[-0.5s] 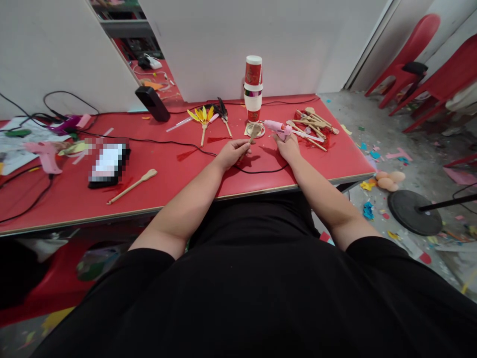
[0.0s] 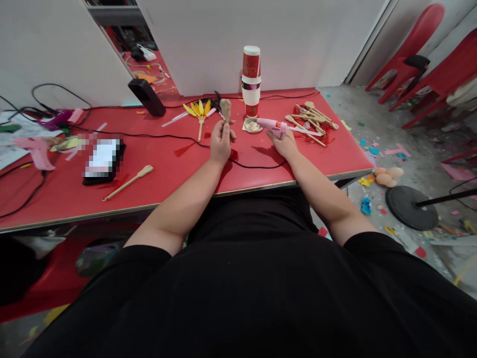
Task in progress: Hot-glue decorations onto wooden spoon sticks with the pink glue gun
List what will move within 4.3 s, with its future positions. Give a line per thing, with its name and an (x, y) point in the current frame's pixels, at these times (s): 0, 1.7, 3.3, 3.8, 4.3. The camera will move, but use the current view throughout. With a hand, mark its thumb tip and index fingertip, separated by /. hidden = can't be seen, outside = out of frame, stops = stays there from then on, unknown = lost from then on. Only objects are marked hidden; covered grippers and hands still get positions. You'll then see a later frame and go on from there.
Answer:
wooden spoon stick: (225, 116) (215, 113) (222, 112) (237, 117) (243, 120)
left hand: (231, 119)/(234, 125) (223, 118)/(213, 110) (234, 124)/(233, 128) (232, 131)/(234, 129) (241, 134)/(234, 136)
right hand: (265, 132)/(266, 129) (264, 135)/(263, 132) (260, 138)/(265, 140) (261, 138)/(265, 136) (266, 127)/(264, 125)

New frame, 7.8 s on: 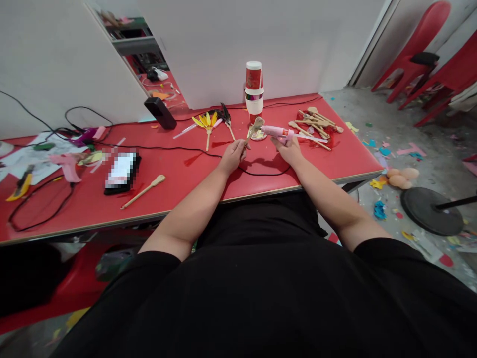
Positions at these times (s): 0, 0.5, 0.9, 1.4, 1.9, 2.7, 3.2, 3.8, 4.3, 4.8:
right hand: (268, 137)/(271, 140) (268, 137)/(269, 139) (267, 137)/(271, 139) (270, 135)/(275, 139) (272, 135)/(277, 135) stops

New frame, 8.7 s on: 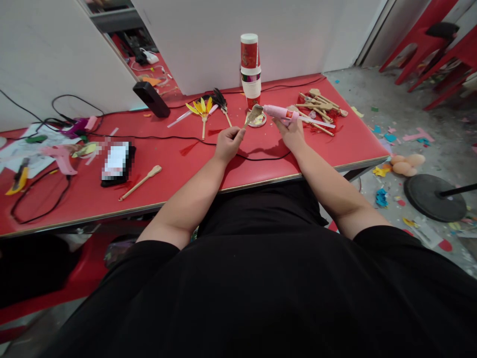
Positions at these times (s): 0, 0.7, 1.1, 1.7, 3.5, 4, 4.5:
wooden spoon stick: (250, 118) (250, 118) (250, 119) (250, 118) (253, 126) (243, 112) (246, 113)

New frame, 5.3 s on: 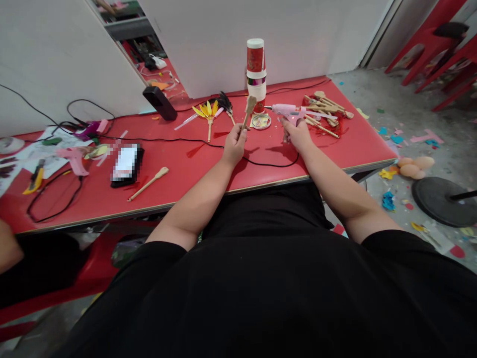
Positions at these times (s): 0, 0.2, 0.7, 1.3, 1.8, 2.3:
wooden spoon stick: (247, 115) (252, 121) (255, 120) (253, 117) stops

